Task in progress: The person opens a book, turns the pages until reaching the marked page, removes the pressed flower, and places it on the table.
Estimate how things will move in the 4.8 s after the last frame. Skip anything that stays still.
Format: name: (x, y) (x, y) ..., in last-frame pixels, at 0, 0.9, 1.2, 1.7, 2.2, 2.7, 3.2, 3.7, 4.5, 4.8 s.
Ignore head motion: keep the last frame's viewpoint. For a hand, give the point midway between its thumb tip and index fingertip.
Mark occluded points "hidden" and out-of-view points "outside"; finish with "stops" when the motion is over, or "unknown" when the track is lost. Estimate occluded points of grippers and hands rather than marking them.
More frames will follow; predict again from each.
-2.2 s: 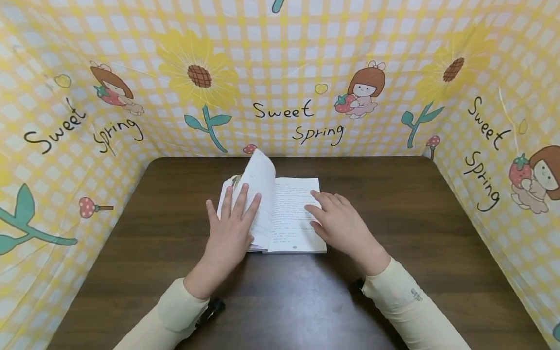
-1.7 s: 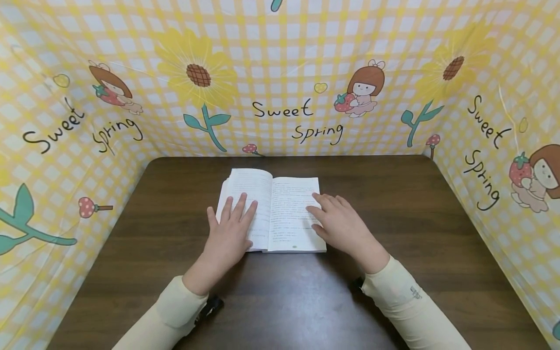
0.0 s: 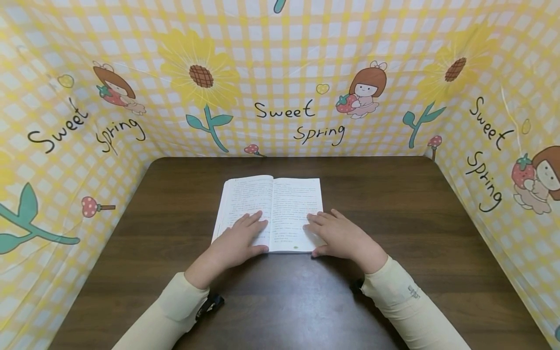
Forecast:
left hand: (259, 233) (260, 233) (263, 234) (266, 237) (262, 229) (249, 218) (244, 211) (244, 221) (246, 222) (249, 223)
right hand: (299, 239) (315, 233) (307, 224) (291, 220) (293, 215) (299, 207) (302, 214) (301, 223) (300, 239) (308, 243)

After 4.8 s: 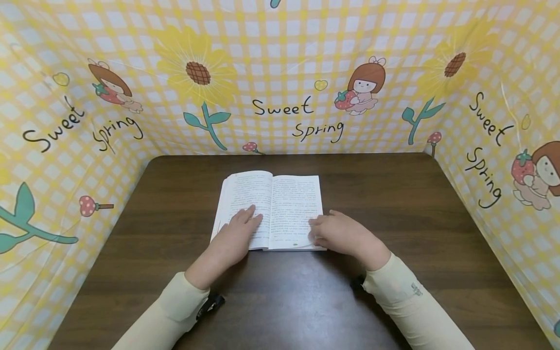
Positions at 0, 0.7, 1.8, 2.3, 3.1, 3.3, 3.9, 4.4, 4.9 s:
left hand: (247, 221) (265, 233) (251, 209) (256, 214) (257, 224) stops
right hand: (307, 241) (304, 222) (299, 205) (298, 207) (302, 207) (302, 207) (293, 207) (288, 208) (288, 213)

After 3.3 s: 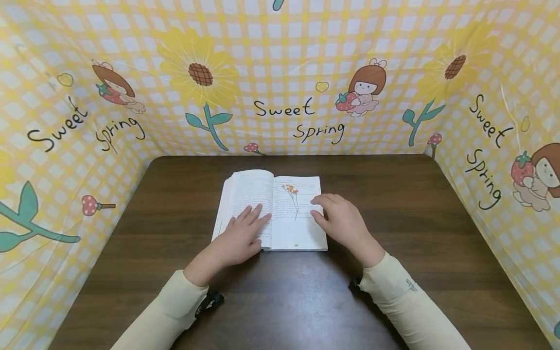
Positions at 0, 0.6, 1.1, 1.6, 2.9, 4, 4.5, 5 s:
pressed orange flower with stem: (293, 195) (293, 195) (292, 194) (291, 194) (288, 195) (287, 196) (294, 186) (316, 180)
right hand: (302, 207) (294, 207) (289, 209) (288, 214) (297, 212) (304, 207) (312, 201) (328, 196)

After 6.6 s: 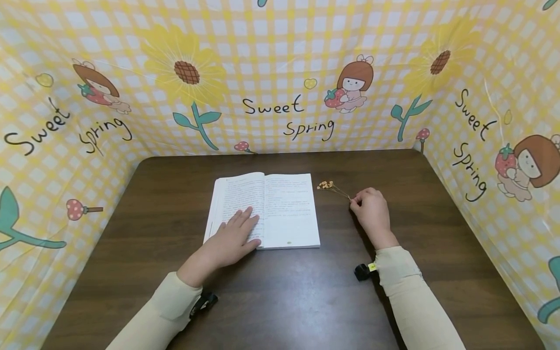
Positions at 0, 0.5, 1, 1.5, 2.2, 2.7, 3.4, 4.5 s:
paperback book with illustrated cover: (263, 210) (263, 210) (263, 210) (263, 210) (264, 210) (265, 209) (266, 207) (275, 205)
right hand: (343, 203) (340, 196) (325, 192) (305, 203) (301, 208) (298, 210) (298, 209) (298, 197)

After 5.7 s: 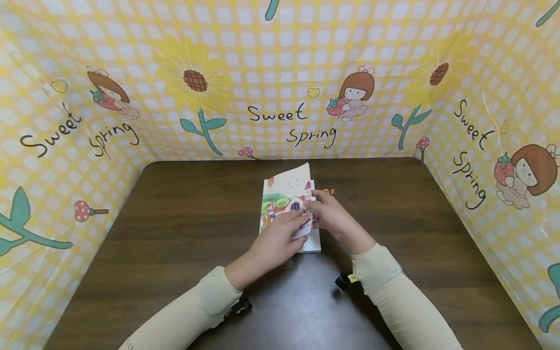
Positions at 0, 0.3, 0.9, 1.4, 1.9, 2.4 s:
left hand: (299, 226) (292, 234) (278, 236) (273, 239) (272, 239) (268, 238)
right hand: (296, 196) (297, 199) (301, 201) (300, 208) (297, 219) (299, 223)

